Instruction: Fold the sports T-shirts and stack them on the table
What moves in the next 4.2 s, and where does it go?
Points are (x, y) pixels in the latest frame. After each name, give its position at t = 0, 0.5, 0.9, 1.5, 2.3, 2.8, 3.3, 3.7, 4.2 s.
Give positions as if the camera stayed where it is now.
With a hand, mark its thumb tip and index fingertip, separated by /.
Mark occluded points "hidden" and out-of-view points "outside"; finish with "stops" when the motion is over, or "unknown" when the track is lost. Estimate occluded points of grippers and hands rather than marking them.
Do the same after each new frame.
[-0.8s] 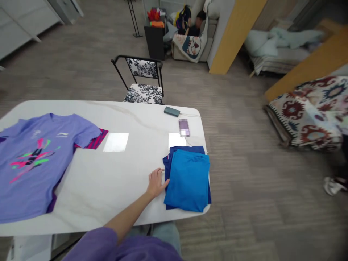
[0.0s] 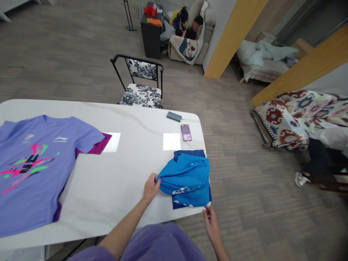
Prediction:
blue T-shirt with white lettering: (186, 176) (169, 169) (169, 169) (169, 171) (176, 169) (119, 213) hidden hidden hidden
left hand: (158, 178)/(157, 181) (140, 167)/(134, 160) (141, 165)/(136, 158) (142, 167)/(136, 160) (144, 177)/(144, 175) outside/(4, 248) unknown
right hand: (204, 209)/(204, 208) (192, 161)/(194, 162) (192, 164)/(194, 163) (192, 165)/(194, 165) (198, 165)/(200, 169) (213, 190)/(212, 175) unknown

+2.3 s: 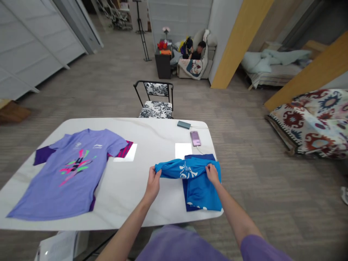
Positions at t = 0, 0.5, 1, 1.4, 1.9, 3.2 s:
blue T-shirt with white lettering: (186, 170) (147, 187) (81, 139) (14, 139) outside outside
left hand: (160, 170)/(160, 169) (75, 202)/(79, 203) outside/(12, 167) unknown
right hand: (207, 166)/(208, 169) (201, 153)/(204, 151) unknown

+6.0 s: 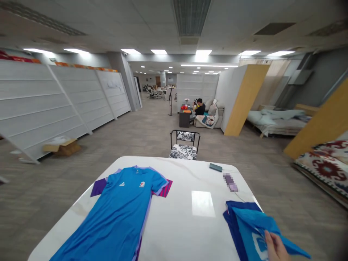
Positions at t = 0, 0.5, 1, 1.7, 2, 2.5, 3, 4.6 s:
blue T-shirt with white lettering: (266, 233) (167, 202) (117, 185) (89, 213) (69, 228) (60, 190) (36, 201) (10, 243)
right hand: (262, 234)/(263, 234) (175, 196)/(177, 197) (143, 157)/(153, 158) (111, 230)/(127, 205) (95, 213)/(104, 202) (45, 166)/(52, 159) (26, 188)/(53, 174) (57, 189)/(76, 191)

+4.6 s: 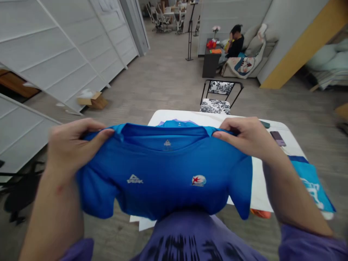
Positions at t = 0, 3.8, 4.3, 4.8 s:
blue T-shirt with white lettering: (166, 173) (178, 155) stops
turquoise T-shirt with green logo: (311, 186) (217, 172) (240, 169) (237, 161)
right hand: (216, 135)/(225, 139) (255, 203)/(252, 202) (284, 184)/(263, 175) (342, 197)/(334, 188)

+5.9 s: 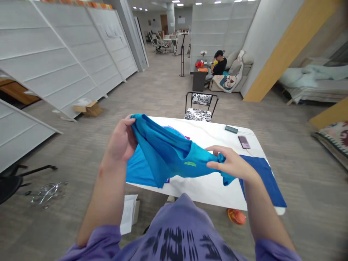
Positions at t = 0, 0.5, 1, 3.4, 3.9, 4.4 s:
turquoise T-shirt with green logo: (173, 154) (122, 174) (120, 172) (140, 154) stops
navy blue T-shirt: (265, 181) (265, 181) (265, 181) (261, 176) (257, 167) (214, 159)
right hand: (211, 158)/(211, 156) (180, 168)/(168, 164) (155, 124)/(156, 126) (260, 177)/(259, 178) (270, 177)/(269, 182) (250, 166)/(242, 167)

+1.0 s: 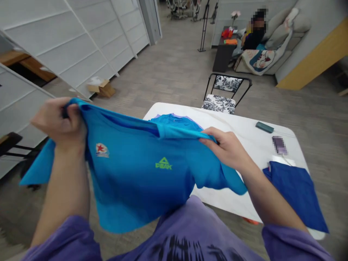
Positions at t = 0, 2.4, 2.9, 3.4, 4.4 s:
turquoise T-shirt with green logo: (139, 170) (155, 144) stops
navy blue T-shirt: (296, 194) (301, 193) (311, 190) (253, 174) (217, 154)
right hand: (201, 140)/(199, 139) (308, 199)/(305, 200) outside/(347, 227) (331, 208)/(304, 197) (273, 195)/(264, 179)

